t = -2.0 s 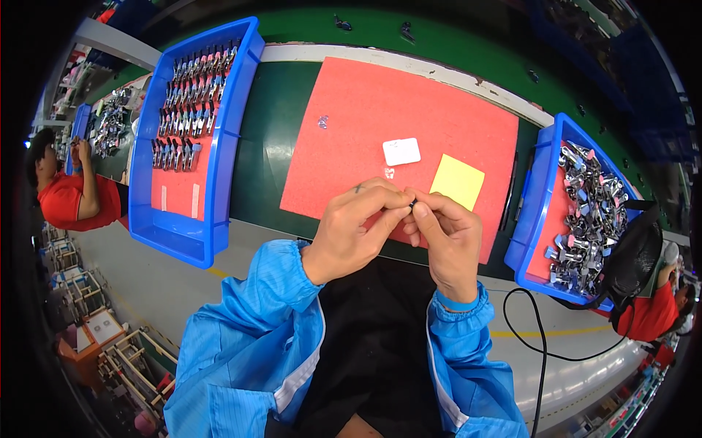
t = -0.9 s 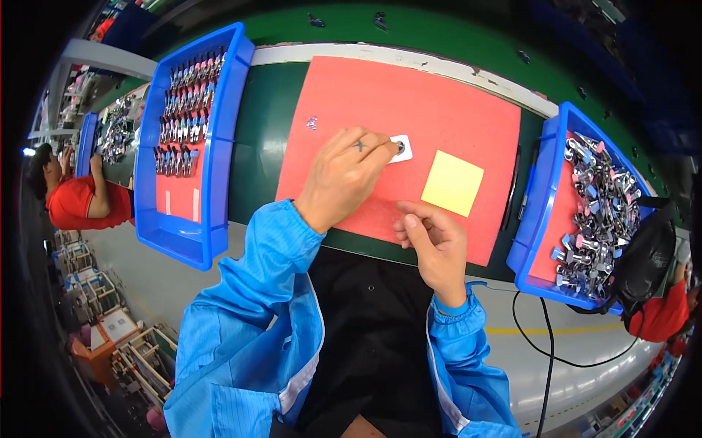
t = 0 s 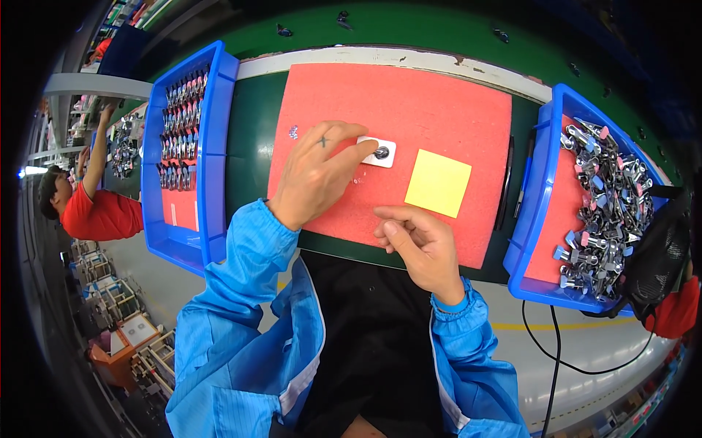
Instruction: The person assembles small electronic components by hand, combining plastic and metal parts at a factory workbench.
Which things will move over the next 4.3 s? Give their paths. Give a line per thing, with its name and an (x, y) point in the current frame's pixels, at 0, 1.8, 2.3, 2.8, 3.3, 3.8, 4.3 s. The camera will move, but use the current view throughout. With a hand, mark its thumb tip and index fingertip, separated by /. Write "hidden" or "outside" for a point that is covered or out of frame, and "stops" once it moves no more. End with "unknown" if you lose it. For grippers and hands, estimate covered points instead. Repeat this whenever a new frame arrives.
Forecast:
dark blue earbud: (381, 152) (389, 157) (386, 155) (382, 154) (385, 154) (384, 167) (382, 181)
left hand: (354, 158)/(370, 143) (366, 178)/(385, 157) (373, 170)/(382, 156) (370, 154)/(369, 152) (374, 148)/(371, 147) (379, 151)/(380, 141) (374, 173)/(369, 167)
right hand: (388, 226)/(375, 211) (386, 225)/(373, 210) (393, 232)/(383, 217) (572, 251)/(577, 234) (567, 256)/(574, 246) (572, 236)/(572, 235) (567, 231)/(570, 228)

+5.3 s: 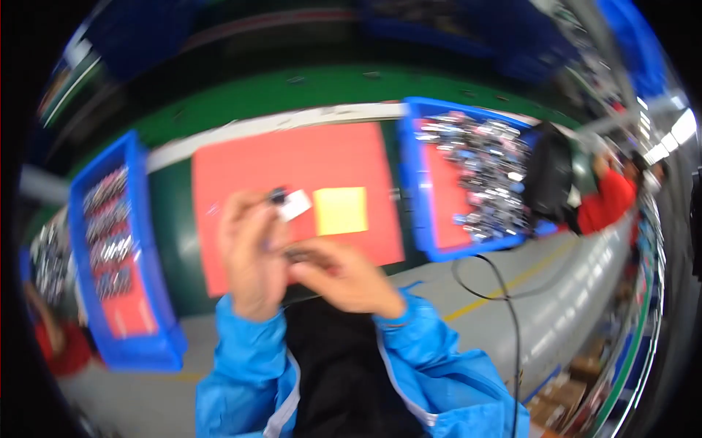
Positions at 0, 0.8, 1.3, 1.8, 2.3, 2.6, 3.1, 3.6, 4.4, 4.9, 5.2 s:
dark blue earbud: (278, 196) (283, 247) (298, 254) (294, 247) (317, 250) (295, 266) (140, 278) (137, 274) (133, 270) stops
metal clip with blue tip: (305, 257) (315, 245) (313, 259) (312, 254) (328, 256) (305, 272) (144, 290) (129, 282) stops
dark blue earbud: hidden hidden hidden hidden hidden hidden hidden hidden (303, 125) (306, 275) (287, 263)
left hand: (260, 212)/(260, 201) (271, 260)/(265, 238) (283, 277)/(270, 252) (282, 269)/(277, 255) (307, 269)/(304, 258) (292, 291)/(280, 271) (156, 296)/(143, 287) (137, 273)/(126, 276) (303, 144)/(309, 125) (304, 292)/(313, 260) (284, 281)/(277, 242)
right hand: (297, 271)/(291, 252) (333, 252)/(332, 243) (340, 266)/(339, 252) (344, 264)/(338, 250) (327, 261)/(320, 239) (311, 278)/(302, 258) (266, 286)/(261, 274) (293, 279)/(290, 274) (346, 246)/(336, 246) (328, 284)/(313, 301) (299, 275)/(295, 283)

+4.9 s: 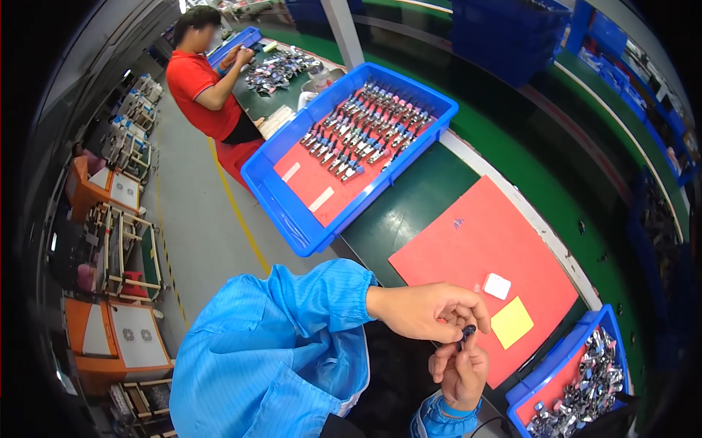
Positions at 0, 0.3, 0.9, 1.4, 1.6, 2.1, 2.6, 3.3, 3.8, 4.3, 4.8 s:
dark blue earbud: (468, 331) (466, 310) (459, 289) (470, 296) (473, 297) (472, 304) (470, 304) (465, 309) (464, 309) (458, 307) (457, 308)
left hand: (461, 339)/(488, 330) (457, 317)/(479, 293) (460, 294)/(472, 295) (456, 291)/(476, 276) (459, 296)/(481, 283) (461, 301)/(474, 294) (459, 304)/(468, 297) (456, 307)/(464, 301) (454, 307)/(462, 302) (451, 303)/(456, 299) (453, 303)/(455, 301)
right hand: (468, 349)/(442, 345) (459, 324)/(447, 322) (452, 307)/(453, 297) (462, 307)/(479, 288) (464, 305)/(481, 290) (464, 314)/(479, 298) (470, 313)/(476, 296) (466, 318)/(471, 302) (464, 317)/(468, 303) (459, 313)/(459, 302) (458, 314)/(459, 302)

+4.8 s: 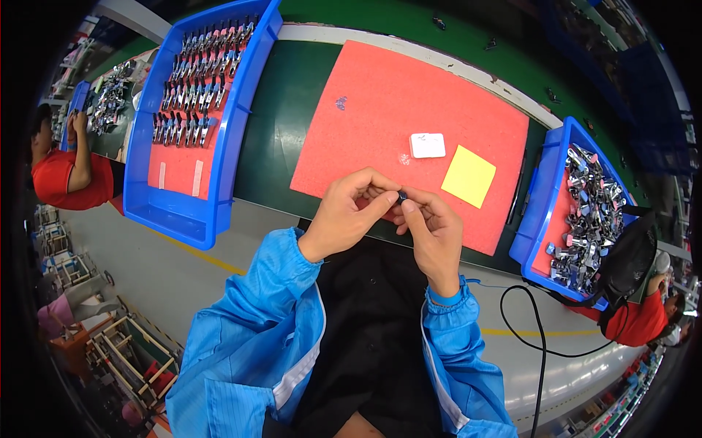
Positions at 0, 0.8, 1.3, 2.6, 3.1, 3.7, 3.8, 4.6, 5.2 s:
dark blue earbud: (401, 197) (410, 193) (410, 191) (407, 195) (406, 194) (405, 198) (406, 198) (427, 192) (434, 189)
left hand: (393, 194)/(396, 190) (402, 197)/(404, 189) (401, 194)/(403, 186) (395, 201)/(399, 191) (395, 201)/(399, 191) (396, 205)/(398, 197) (398, 205)/(400, 197) (414, 200)/(416, 191) (423, 195)/(425, 190)
right hand: (406, 202)/(400, 189) (415, 202)/(410, 183) (414, 200)/(411, 179) (410, 203)/(406, 188) (410, 202)/(406, 188) (408, 205)/(404, 191) (410, 205)/(406, 190) (427, 198)/(420, 186) (434, 196)/(426, 183)

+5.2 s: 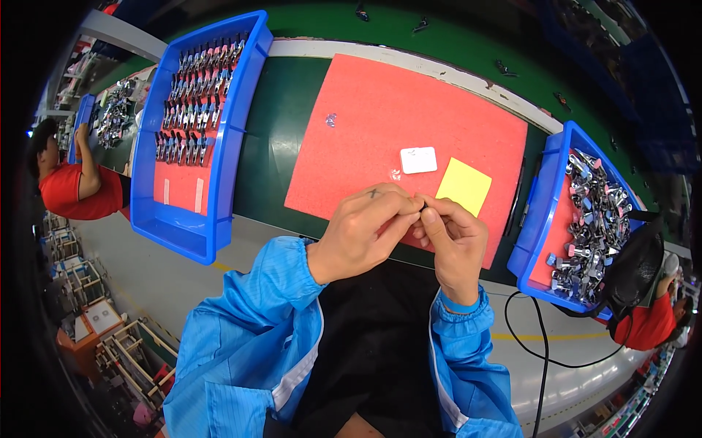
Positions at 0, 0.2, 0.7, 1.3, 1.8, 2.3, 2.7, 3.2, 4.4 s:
dark blue earbud: (423, 206) (420, 208) (428, 205) (431, 208) (408, 164) (443, 193) (440, 204) (440, 212) (439, 204)
left hand: (411, 213)/(413, 208) (409, 219)/(411, 211) (416, 209)/(421, 199) (416, 214)/(423, 204) (395, 171)/(401, 154) (428, 199)/(436, 184) (421, 211)/(430, 198) (420, 217)/(431, 206) (425, 209)/(432, 198)
right hand: (424, 213)/(416, 199) (422, 216)/(416, 198) (432, 213)/(426, 193) (435, 218)/(431, 196) (446, 217)/(441, 199) (451, 211)/(450, 186) (446, 218)/(444, 196) (448, 223)/(444, 204) (445, 214)/(437, 195)

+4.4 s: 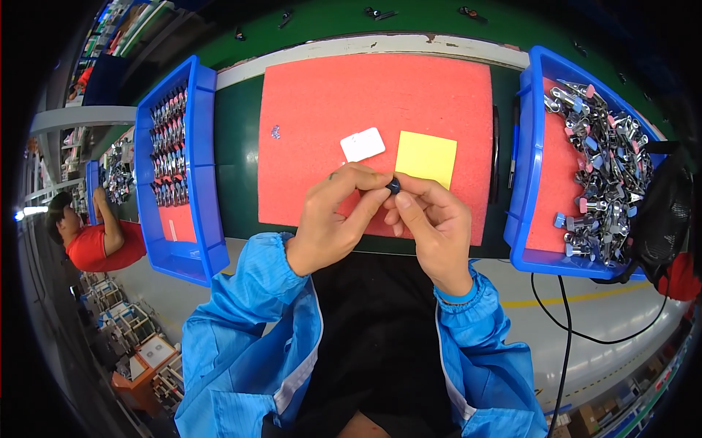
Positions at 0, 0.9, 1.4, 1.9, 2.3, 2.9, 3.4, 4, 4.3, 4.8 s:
dark blue earbud: (393, 186) (370, 144) (368, 142) (368, 142) (368, 142) (365, 141) (362, 133) (380, 184) (376, 185) (385, 176)
left hand: (380, 195)/(383, 182) (352, 152)/(362, 144) (352, 155)/(362, 143) (347, 171)/(356, 145) (352, 165)/(363, 144) (355, 142)/(351, 140) (350, 135)/(343, 130) (369, 184)/(364, 177) (367, 184)/(362, 177) (373, 178)/(368, 170)

